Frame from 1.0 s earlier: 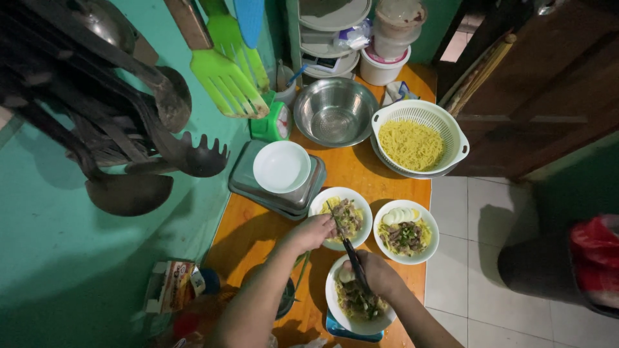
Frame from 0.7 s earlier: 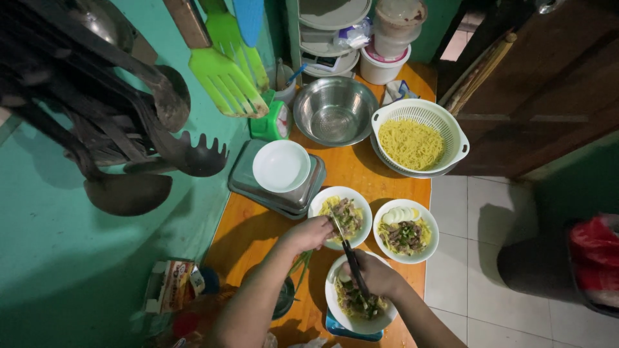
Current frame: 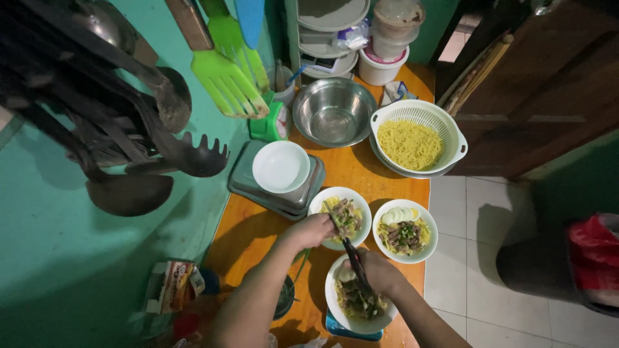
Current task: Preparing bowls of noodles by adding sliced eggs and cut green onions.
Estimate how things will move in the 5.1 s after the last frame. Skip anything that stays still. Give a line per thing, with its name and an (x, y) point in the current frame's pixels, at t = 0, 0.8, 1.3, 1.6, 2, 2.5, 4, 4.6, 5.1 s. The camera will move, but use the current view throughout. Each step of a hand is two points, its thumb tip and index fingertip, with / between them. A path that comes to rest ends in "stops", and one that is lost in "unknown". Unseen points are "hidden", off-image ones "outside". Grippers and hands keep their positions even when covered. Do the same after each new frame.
black-handled scissors: (350, 251) (360, 262) (399, 281) (422, 274) (430, 273) (422, 295) outside (392, 345) (433, 308)
green onion stalks: (306, 255) (299, 259) (361, 273) (375, 272) (378, 268) (341, 293) hidden hidden hidden
left hand: (331, 224)/(331, 236) (318, 225)/(322, 235) (386, 245)/(385, 252) (408, 247)/(409, 253) (409, 239)/(407, 246) (357, 255)/(359, 263) (281, 293)/(280, 293) (288, 282)/(294, 272) (411, 292)/(381, 261)
right hand: (344, 264)/(356, 268) (357, 273)/(360, 277) (392, 296)/(394, 299) (420, 292)/(421, 297) (424, 279)/(427, 289) (428, 302)/(419, 306) outside outside (420, 333)/(415, 313)

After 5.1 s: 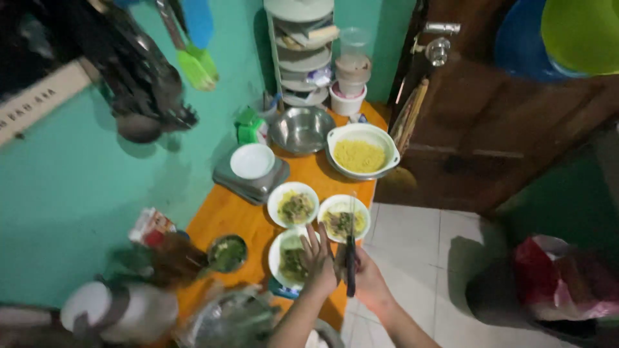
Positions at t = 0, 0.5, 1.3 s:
black-handled scissors: (350, 249) (346, 219) (293, 116)
left hand: (342, 248)/(320, 223) (312, 216)/(305, 207) (272, 141)/(256, 126)
right hand: (338, 267)/(337, 255) (349, 230)/(349, 238) (299, 119)/(296, 118)

